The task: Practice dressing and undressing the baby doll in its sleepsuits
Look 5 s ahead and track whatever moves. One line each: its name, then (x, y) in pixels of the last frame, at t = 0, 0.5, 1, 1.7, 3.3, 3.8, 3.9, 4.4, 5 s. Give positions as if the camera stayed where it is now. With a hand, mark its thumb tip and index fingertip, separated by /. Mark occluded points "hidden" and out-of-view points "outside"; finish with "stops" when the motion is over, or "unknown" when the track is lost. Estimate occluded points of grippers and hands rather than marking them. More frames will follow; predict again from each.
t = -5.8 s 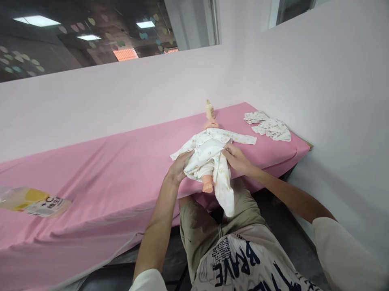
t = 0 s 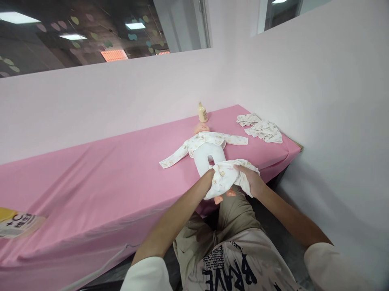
white printed baby pants: (228, 177) (225, 179) (221, 186) hidden (230, 183) (231, 181) (230, 181) (230, 178) (228, 174)
left hand: (235, 182)/(230, 187) (218, 164)/(220, 169) (220, 159)/(218, 163) (227, 160)/(214, 149) (244, 200)/(236, 173) (229, 180)/(233, 181) (228, 179)/(232, 180) (223, 172)/(225, 179) (224, 176)/(228, 171)
right hand: (233, 166)/(229, 165) (236, 167)/(233, 168) (220, 171)/(220, 173) unknown

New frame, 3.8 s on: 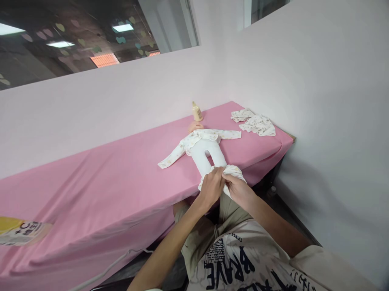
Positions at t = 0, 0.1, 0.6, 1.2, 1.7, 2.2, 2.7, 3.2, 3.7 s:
white printed baby pants: (225, 175) (225, 176) (225, 173) (223, 169) (223, 171) (220, 172) (220, 173) (214, 172) (212, 169)
left hand: (224, 175)/(227, 175) (222, 174)/(226, 175) (217, 168)/(220, 174) (218, 171)/(222, 166) (217, 179)/(221, 168) (214, 175)/(215, 167) (215, 179)/(215, 166) (194, 168)/(192, 167) (191, 155)/(190, 155)

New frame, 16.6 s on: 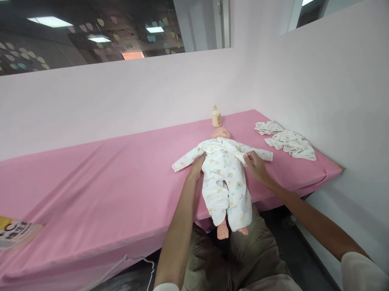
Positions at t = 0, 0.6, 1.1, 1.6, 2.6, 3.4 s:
white printed baby pants: (226, 188) (228, 200) stops
white long-sleeved baby top: (222, 149) (221, 153) (224, 156) (223, 157) (221, 162) (222, 163)
right hand: (244, 158)/(246, 160) (240, 161)/(238, 158) (244, 170)/(241, 171) (219, 150)/(220, 150) (221, 139)/(224, 143) (224, 147)/(223, 150)

